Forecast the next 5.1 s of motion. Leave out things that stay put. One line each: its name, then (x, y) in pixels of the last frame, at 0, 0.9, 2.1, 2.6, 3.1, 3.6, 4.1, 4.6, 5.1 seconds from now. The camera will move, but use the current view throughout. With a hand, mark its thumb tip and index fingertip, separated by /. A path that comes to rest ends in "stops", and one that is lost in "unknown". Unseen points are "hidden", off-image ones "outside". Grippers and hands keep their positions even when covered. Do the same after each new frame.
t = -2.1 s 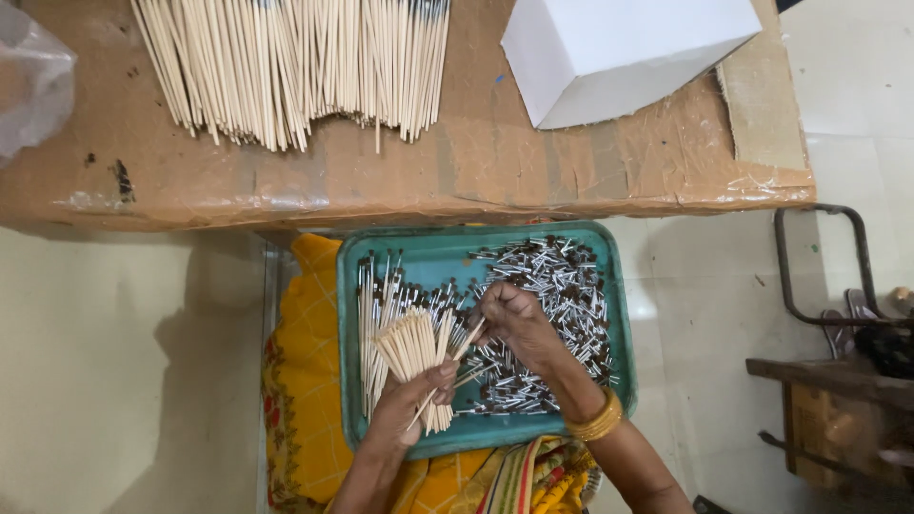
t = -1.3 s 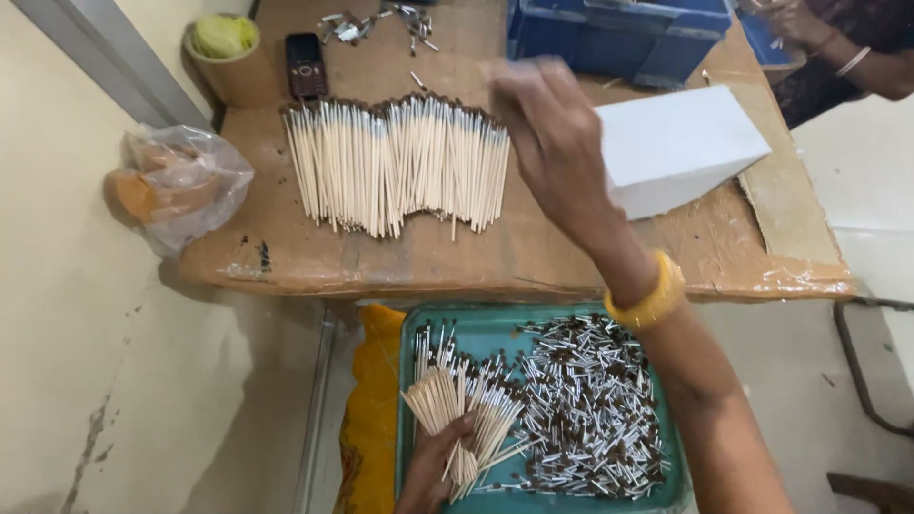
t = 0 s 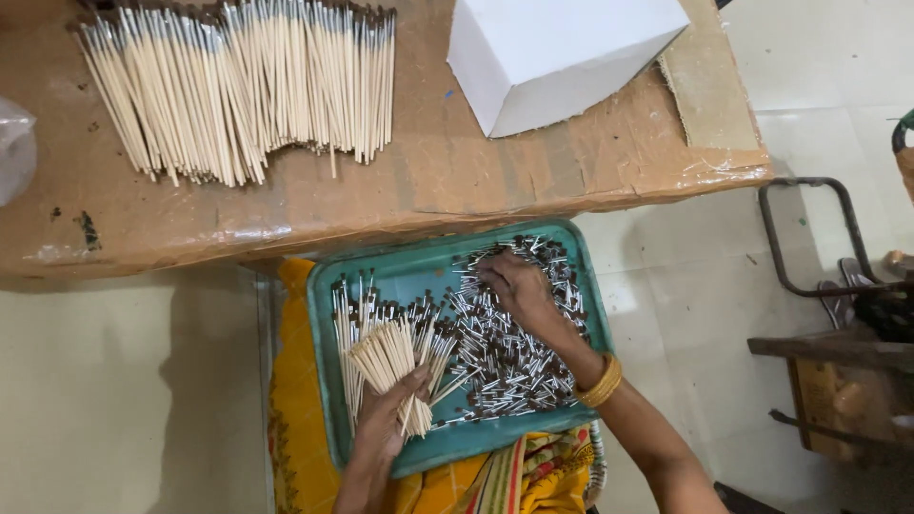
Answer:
bundle of wooden brush handles: (391, 370) (416, 393) (398, 373) (400, 389) (375, 397) (388, 381) (420, 394) (379, 394) (397, 378)
left hand: (419, 374)/(412, 356) (417, 397)/(405, 374) (429, 378)/(423, 369) (406, 397)/(398, 373) (403, 401)/(399, 395) (417, 387)/(419, 377) (416, 410)/(413, 379) (409, 399)/(409, 396) (431, 384)/(429, 372)
right hand: (485, 276)/(480, 266) (448, 313)/(443, 316) (460, 314)/(465, 322) (450, 301)/(443, 302) (465, 281)/(460, 271) (454, 309)/(453, 314) (443, 329)/(444, 338) (444, 275)/(452, 270) (457, 310)/(455, 317)

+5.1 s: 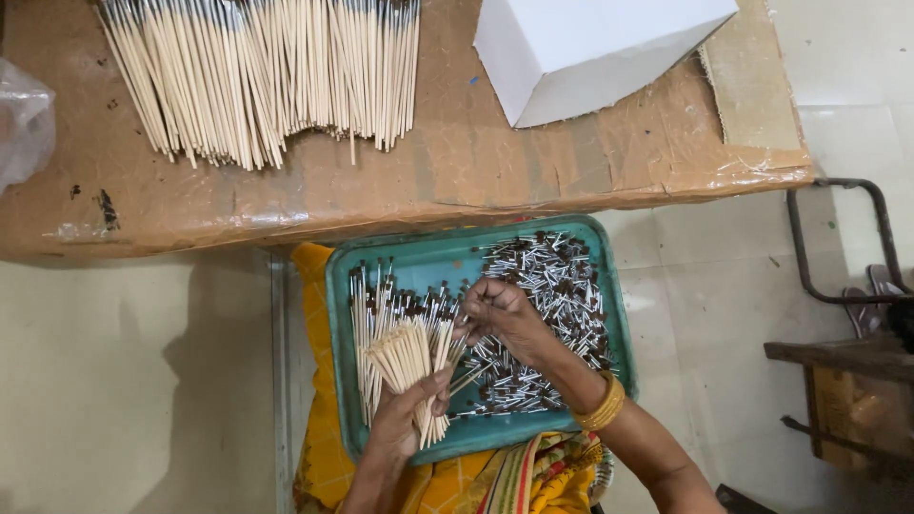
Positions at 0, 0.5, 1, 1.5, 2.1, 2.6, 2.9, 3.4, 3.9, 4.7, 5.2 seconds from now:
bundle of wooden brush handles: (408, 368) (406, 370) (429, 386) (389, 380) (407, 376) (408, 379) (392, 384) (404, 366) (417, 369) (400, 383) (403, 357)
thin wooden paintbrush: hidden hidden hidden hidden hidden hidden hidden (429, 388) (447, 380) hidden hidden
left hand: (443, 376)/(442, 364) (438, 379)/(441, 368) (424, 393)/(417, 367) (419, 384)/(412, 369) (442, 386)/(440, 372) (430, 385)/(422, 368) (416, 391)/(411, 384) (432, 374)/(433, 361) (448, 377)/(450, 373) (421, 390)/(409, 378) (430, 366)/(431, 357)
right hand: (473, 303)/(470, 309) (474, 309)/(472, 315) (462, 325)/(462, 333) (479, 266)/(481, 261) (478, 309)/(475, 318) (473, 303)/(464, 305) (485, 265)/(478, 256) (478, 296)/(475, 295) (481, 311)/(480, 317) (489, 271)/(479, 254) (479, 284)/(478, 279)

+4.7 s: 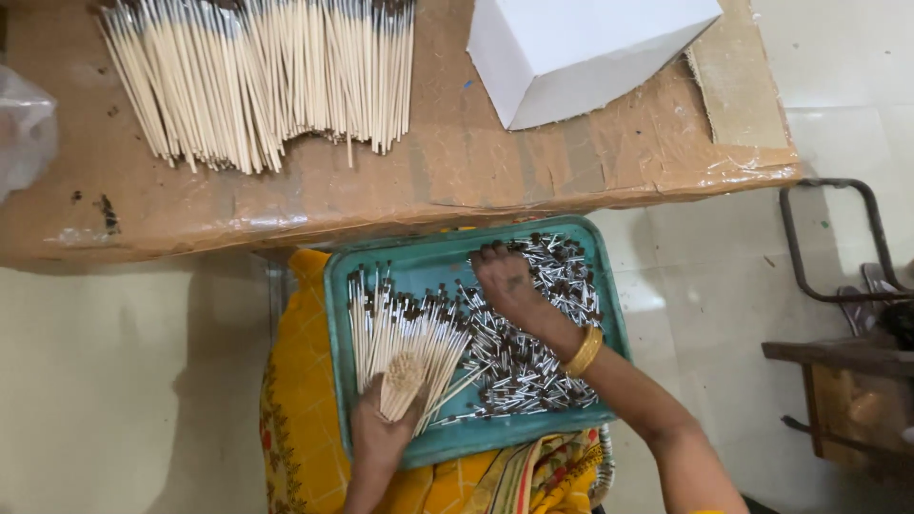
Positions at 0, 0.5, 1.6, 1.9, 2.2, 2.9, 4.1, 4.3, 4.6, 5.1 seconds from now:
bundle of wooden brush handles: (401, 385) (403, 359) (389, 382) (394, 381) (409, 374) (397, 385) (400, 375) (400, 373) (415, 378) (401, 382)
thin wooden paintbrush: hidden hidden hidden hidden hidden hidden (435, 383) (434, 382) (437, 362) (443, 367)
left hand: (422, 392)/(410, 380) (431, 367)/(431, 358) (418, 388)/(415, 386) (430, 385)/(425, 374) (435, 378)/(441, 369) (424, 391)/(418, 381) (430, 385)/(434, 376) (429, 382)/(433, 375) (434, 381)/(426, 357) (439, 382)/(431, 365)
right hand: (487, 273)/(477, 257) (478, 286)/(476, 281) (475, 275)/(465, 262) (477, 276)/(478, 273) (479, 311)/(477, 314) (462, 288)/(451, 286) (469, 316)/(467, 320) (468, 313)/(468, 318) (454, 320)/(455, 326) (455, 329)/(463, 327)

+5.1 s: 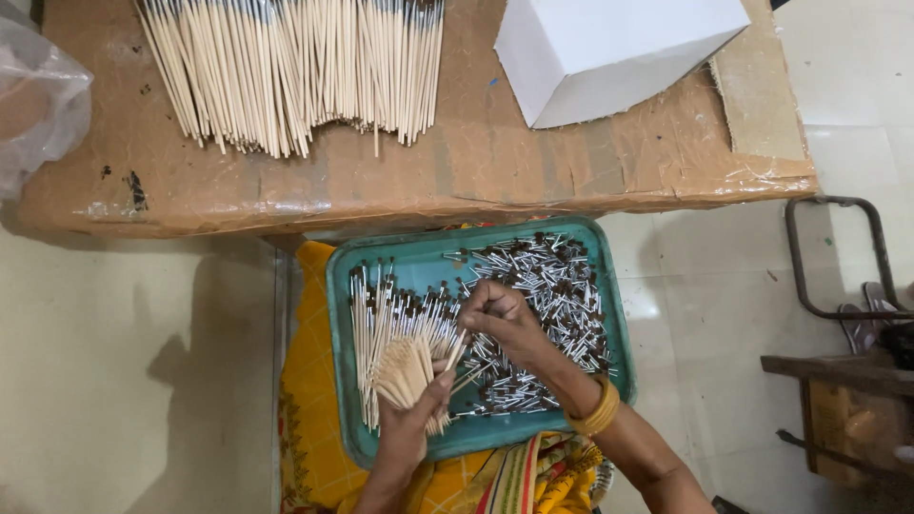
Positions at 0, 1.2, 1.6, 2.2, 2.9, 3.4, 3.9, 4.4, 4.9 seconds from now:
bundle of wooden brush handles: (408, 376) (398, 374) (407, 375) (383, 387) (408, 363) (453, 394) (430, 362) (410, 367) (449, 386)
left hand: (446, 378)/(438, 361) (430, 380)/(431, 374) (442, 381)/(441, 370) (409, 395)/(407, 391) (442, 371)/(443, 361) (463, 395)/(453, 371) (421, 381)/(417, 348) (443, 374)/(438, 364) (466, 387)/(457, 365)
right hand: (466, 325)/(474, 323) (467, 307)/(463, 308) (476, 311)/(475, 317) (447, 276)/(447, 271) (475, 316)/(475, 321) (476, 322)/(476, 329) (480, 273)/(476, 262) (482, 299)/(478, 301) (476, 324)/(477, 329)

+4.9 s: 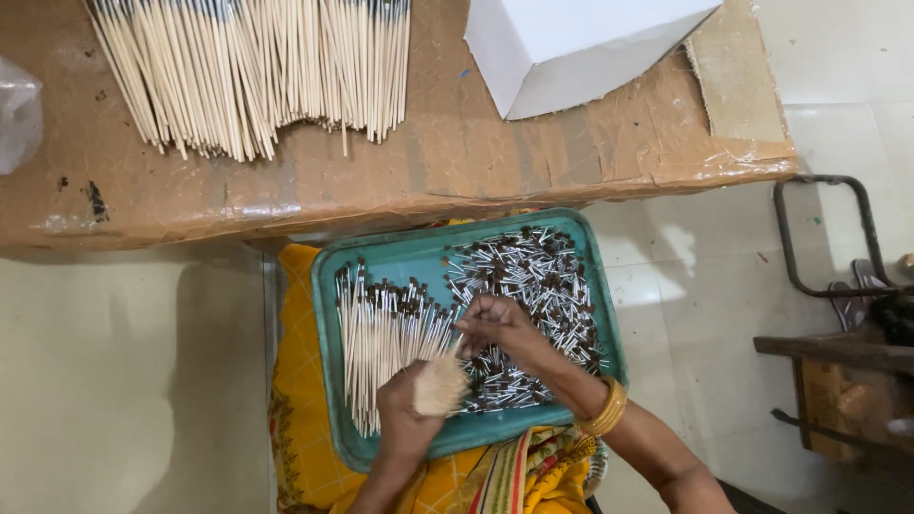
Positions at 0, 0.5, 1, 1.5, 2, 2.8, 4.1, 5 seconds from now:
bundle of wooden brush handles: (438, 385) (432, 391) (387, 381) (405, 362) (444, 387) (403, 364) (386, 385) (412, 362)
left hand: (455, 386)/(445, 365) (441, 394)/(433, 374) (410, 388)/(407, 384) (432, 370)/(436, 360) (443, 392)/(435, 370) (433, 370)/(436, 356) (409, 391)/(406, 383) (444, 369)/(446, 360)
right hand: (464, 322)/(466, 327) (458, 330)/(463, 334) (468, 284)/(455, 269) (479, 297)/(476, 302) (460, 318)/(461, 324) (470, 301)/(469, 304) (480, 292)/(473, 278) (483, 299)/(477, 298)

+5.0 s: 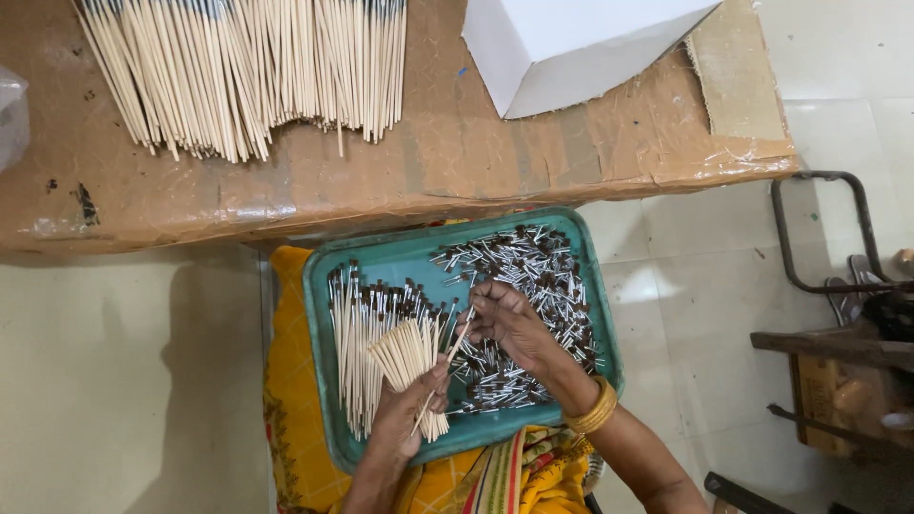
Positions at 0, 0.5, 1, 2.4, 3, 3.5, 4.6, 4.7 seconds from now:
bundle of wooden brush handles: (408, 364) (441, 384) (396, 372) (392, 367) (402, 371) (380, 389) (423, 383) (400, 386)
thin wooden paintbrush: (444, 370) (450, 351) (430, 371) hidden hidden hidden hidden hidden
left hand: (441, 371)/(443, 361) (458, 378)/(446, 359) (428, 378)/(420, 361) (427, 373)/(421, 361) (439, 385)/(433, 371) (408, 395)/(406, 384) (419, 397)/(412, 368) (420, 387)/(409, 371)
right hand: (479, 300)/(473, 299) (475, 308)/(469, 307) (471, 298)/(466, 300) (463, 297)/(459, 302) (466, 324)/(467, 329) (454, 291)/(454, 282) (460, 302)/(457, 309) (456, 285)/(445, 279)

